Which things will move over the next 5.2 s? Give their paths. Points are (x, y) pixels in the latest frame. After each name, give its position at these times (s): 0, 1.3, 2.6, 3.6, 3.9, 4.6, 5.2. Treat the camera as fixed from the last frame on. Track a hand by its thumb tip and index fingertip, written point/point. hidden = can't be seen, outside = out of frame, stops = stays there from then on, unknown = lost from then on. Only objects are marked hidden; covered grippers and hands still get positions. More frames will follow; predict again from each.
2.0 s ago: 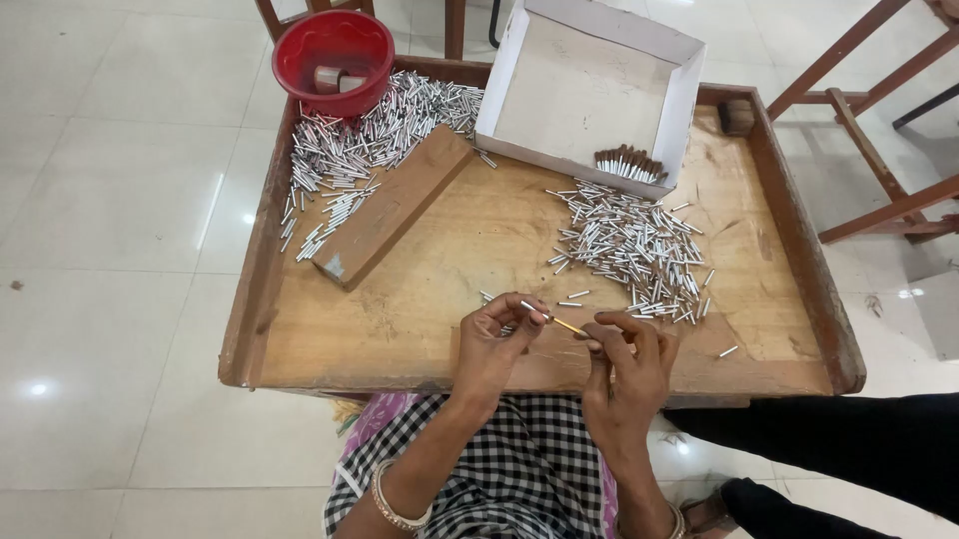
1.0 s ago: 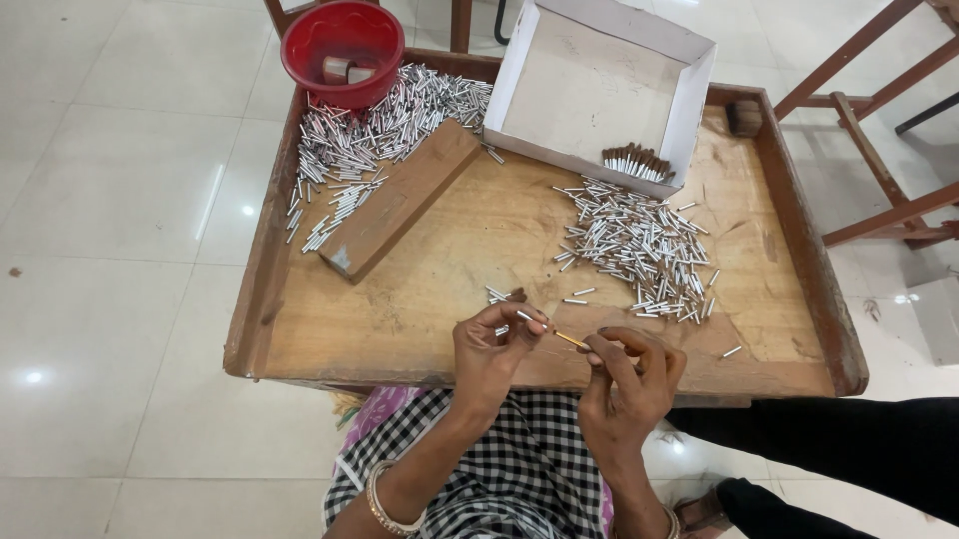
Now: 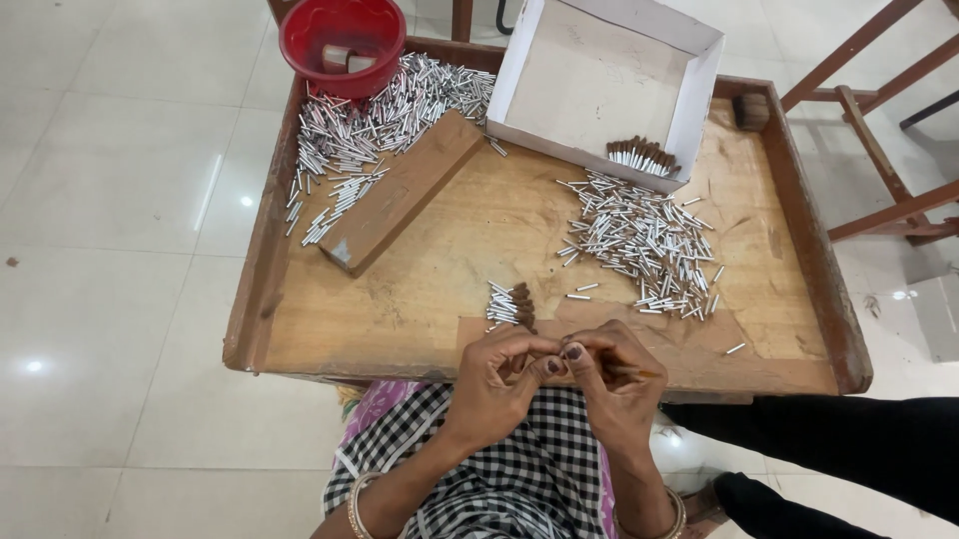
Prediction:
thin yellow stick: hidden (594, 316) (633, 347) (589, 308) (590, 329) (569, 328) (588, 332)
silver ferrule with bristles: (578, 296) hidden (556, 347) (556, 320) (538, 317) (537, 315) (548, 327)
left hand: (553, 364)/(559, 351) (559, 333)/(553, 310) (557, 357)/(566, 346) (564, 325)/(554, 310) (539, 318)/(539, 311) (531, 322)/(537, 310) (550, 339)/(554, 342)
right hand: (571, 344)/(568, 341) (574, 322)/(569, 318) (570, 343)/(565, 341) (566, 320)/(562, 313) (579, 340)/(586, 311) (583, 340)/(574, 328) (594, 341)/(580, 316)

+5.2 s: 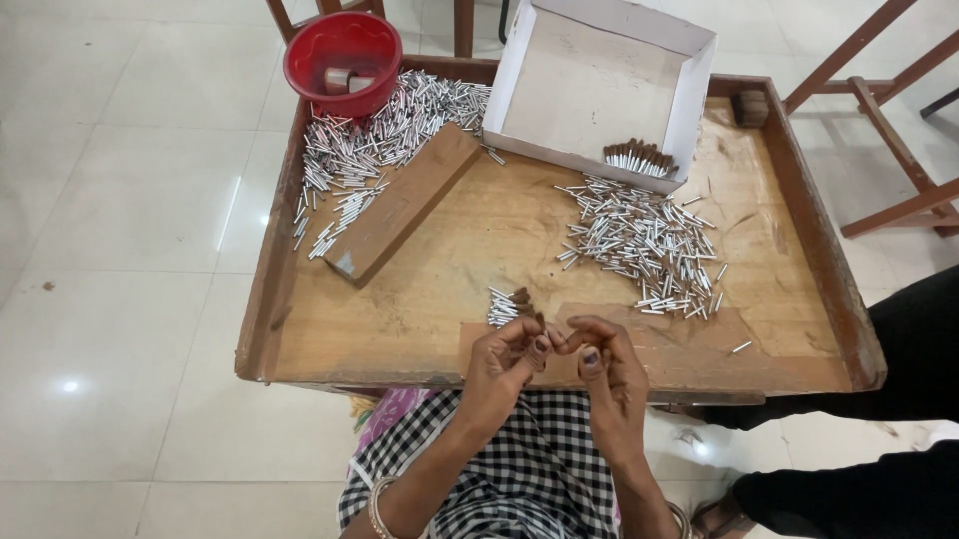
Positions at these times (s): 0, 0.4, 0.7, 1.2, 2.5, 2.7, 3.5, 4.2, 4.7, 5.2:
thin yellow stick: (587, 336) (599, 338) (617, 294) (594, 317) (630, 357) (616, 350) (575, 333) (574, 336) (585, 340) (603, 392)
silver ferrule with bristles: hidden hidden hidden (542, 306) (559, 341) (550, 335) hidden hidden hidden hidden
silver ferrule with bristles: hidden hidden hidden hidden (584, 309) (584, 309) (560, 314) (539, 317) (530, 314) (548, 340)
left hand: (548, 344)/(552, 347) (521, 326)/(532, 314) (503, 310)/(511, 285) (552, 310)/(554, 309) (558, 352)/(567, 344) (547, 344)/(559, 348) (555, 328)/(566, 308) (552, 327)/(549, 323) (543, 321)/(543, 322) (559, 348)/(559, 347)
right hand: (590, 344)/(576, 320) (625, 347)/(619, 327) (642, 310)/(633, 295) (601, 330)/(600, 312) (587, 341)/(577, 332) (561, 355)/(564, 349) (596, 328)/(585, 312) (598, 344)/(587, 332) (594, 341)/(596, 335) (579, 341)/(583, 347)

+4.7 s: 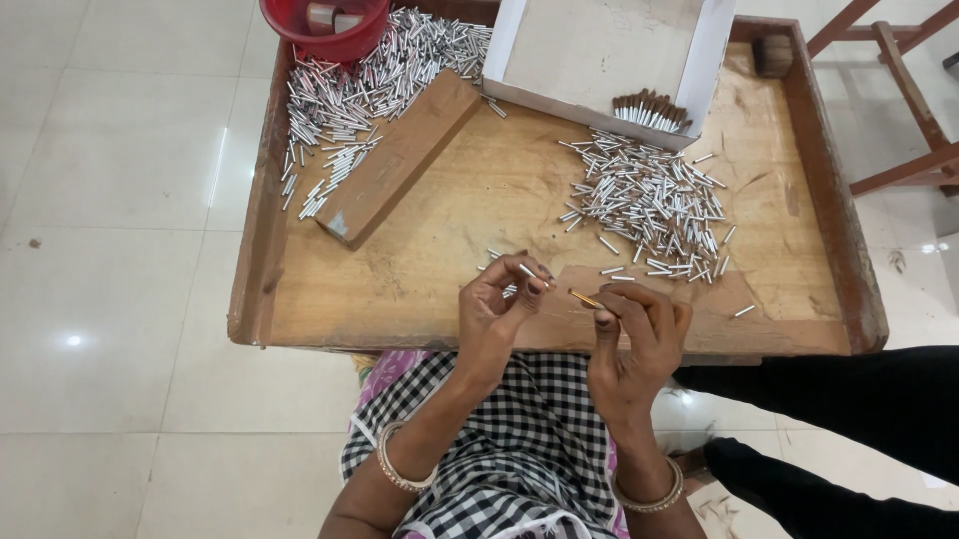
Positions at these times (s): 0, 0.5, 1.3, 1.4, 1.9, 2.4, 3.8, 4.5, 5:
thin yellow stick: (587, 301) (604, 354) (577, 303) (573, 305) (571, 313) hidden (628, 272) (571, 303) (589, 286)
silver ferrule with bristles: (530, 274) (549, 301) (527, 282) (533, 285) (537, 297) (559, 300) hidden hidden hidden
silver ferrule with bristles: hidden hidden hidden hidden hidden hidden hidden (537, 284) (562, 292)
left hand: (544, 281)/(543, 282) (559, 309)/(559, 308) (540, 284)/(541, 286) (543, 289)/(545, 290) (556, 301)/(554, 299) (550, 306)/(558, 294) (511, 279)/(522, 257) (548, 293)/(547, 289) (551, 303)/(558, 286)
right hand: (597, 302)/(599, 296) (581, 302)/(585, 309) (602, 309)/(592, 298) (603, 316)/(589, 301) (596, 328)/(584, 306) (593, 310)/(587, 291) (636, 291)/(636, 276) (599, 312)/(587, 301) (585, 305)/(582, 297)

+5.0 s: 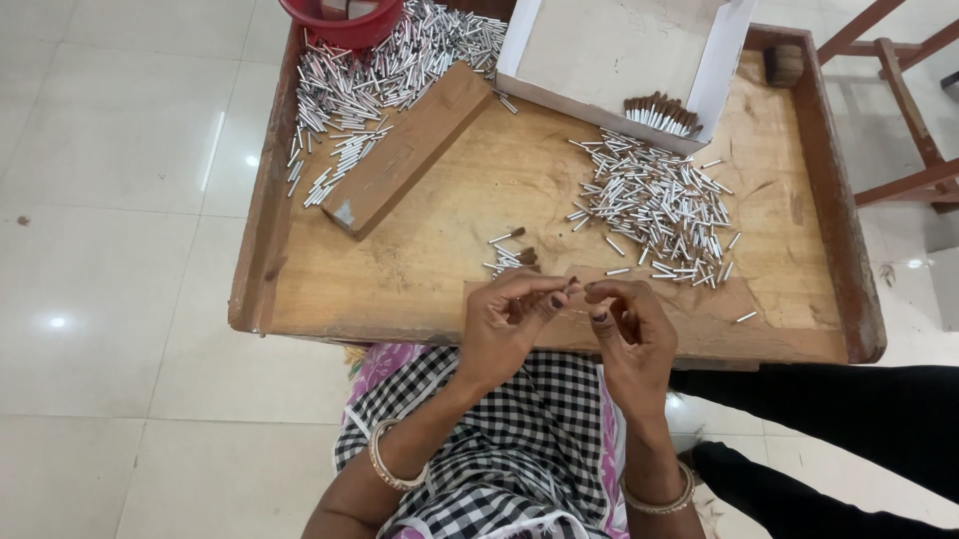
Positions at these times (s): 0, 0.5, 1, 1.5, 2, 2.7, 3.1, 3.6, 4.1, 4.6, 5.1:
thin yellow stick: (594, 283) (610, 267) (623, 255) (603, 277) (580, 302) (651, 320) (627, 277) (604, 238) (591, 295) (575, 304) (660, 329)
silver ferrule with bristles: hidden hidden hidden (586, 298) (542, 284) (572, 320) (565, 304) (519, 264) hidden hidden hidden
silver ferrule with bristles: hidden hidden hidden hidden hidden hidden hidden hidden (544, 270) (547, 288) (579, 315)
left hand: (556, 299)/(563, 282) (567, 309)/(574, 305) (505, 268)/(516, 253) (572, 287)/(572, 285) (557, 292)/(554, 287) (573, 330)/(574, 314) (562, 308)/(574, 313) (522, 269)/(527, 249) (555, 280)/(553, 278) (560, 290)/(560, 286) (578, 326)/(578, 310)
right hand: (590, 301)/(588, 293) (596, 308)/(585, 296) (627, 286)/(622, 266) (594, 300)/(603, 278) (609, 316)/(596, 302) (584, 308)/(578, 308) (569, 320)/(574, 317) (618, 256)/(619, 244) (612, 304)/(605, 294) (598, 316)/(588, 300) (590, 307)/(587, 305)

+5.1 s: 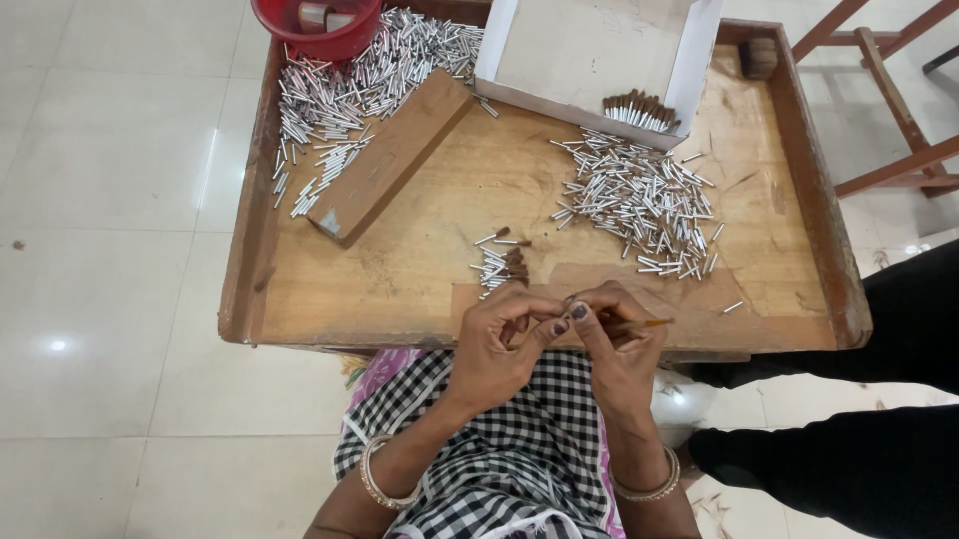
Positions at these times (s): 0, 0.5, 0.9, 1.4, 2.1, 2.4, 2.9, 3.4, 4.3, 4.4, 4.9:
thin yellow stick: (644, 323) hidden hidden hidden (618, 249) (605, 278) (580, 334) (571, 325) (554, 307) (551, 307) (655, 330)
silver ferrule with bristles: hidden hidden hidden hidden hidden (630, 250) hidden hidden (520, 298) (521, 298) (568, 322)
left hand: (564, 324)/(564, 308) (549, 309)/(562, 312) (549, 306)/(563, 300) (541, 304)/(550, 295) (494, 258)/(505, 237) (506, 257)/(515, 232) (557, 291)/(574, 269) (471, 293)/(473, 285) (532, 299)/(525, 296) (532, 298)/(526, 295) (567, 328)/(565, 320)
right hand: (575, 305)/(572, 303) (558, 314)/(564, 310) (576, 300)/(571, 284) (569, 296)/(562, 287) (638, 265)/(630, 241) (646, 263)/(657, 241) (596, 294)/(603, 269) (611, 285)/(632, 270) (580, 310)/(569, 301) (575, 314)/(566, 302) (577, 317)/(574, 313)

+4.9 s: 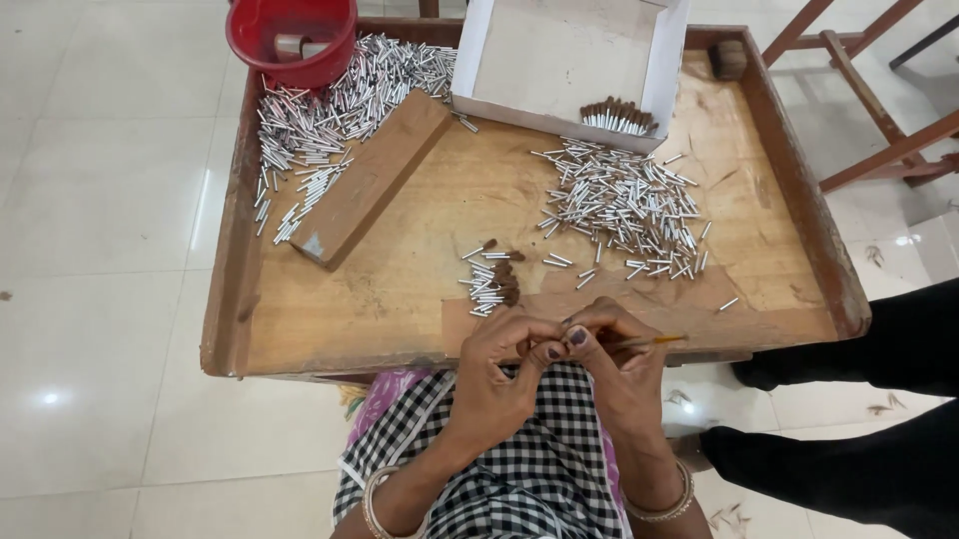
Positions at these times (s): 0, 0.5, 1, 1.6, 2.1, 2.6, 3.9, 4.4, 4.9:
thin yellow stick: (653, 340) (589, 388) (589, 274) (590, 269) (634, 292) (636, 283) hidden hidden (624, 318)
silver ferrule with bristles: hidden hidden hidden hidden (594, 280) (595, 290) (547, 316) (542, 305) (548, 314)
left hand: (563, 345)/(560, 337) (553, 334)/(563, 338) (483, 297)/(488, 271) (560, 294)/(566, 273) (577, 278)/(583, 269) (583, 289)/(583, 270) (549, 327)/(547, 308) (540, 317)/(546, 307) (544, 328)/(544, 317)
right hand: (573, 332)/(569, 329) (558, 343)/(567, 340) (612, 287)/(601, 269) (603, 285)/(599, 273) (604, 286)/(617, 261) (595, 285)/(619, 267) (558, 310)/(557, 303) (557, 328)/(556, 307) (563, 309)/(558, 296)

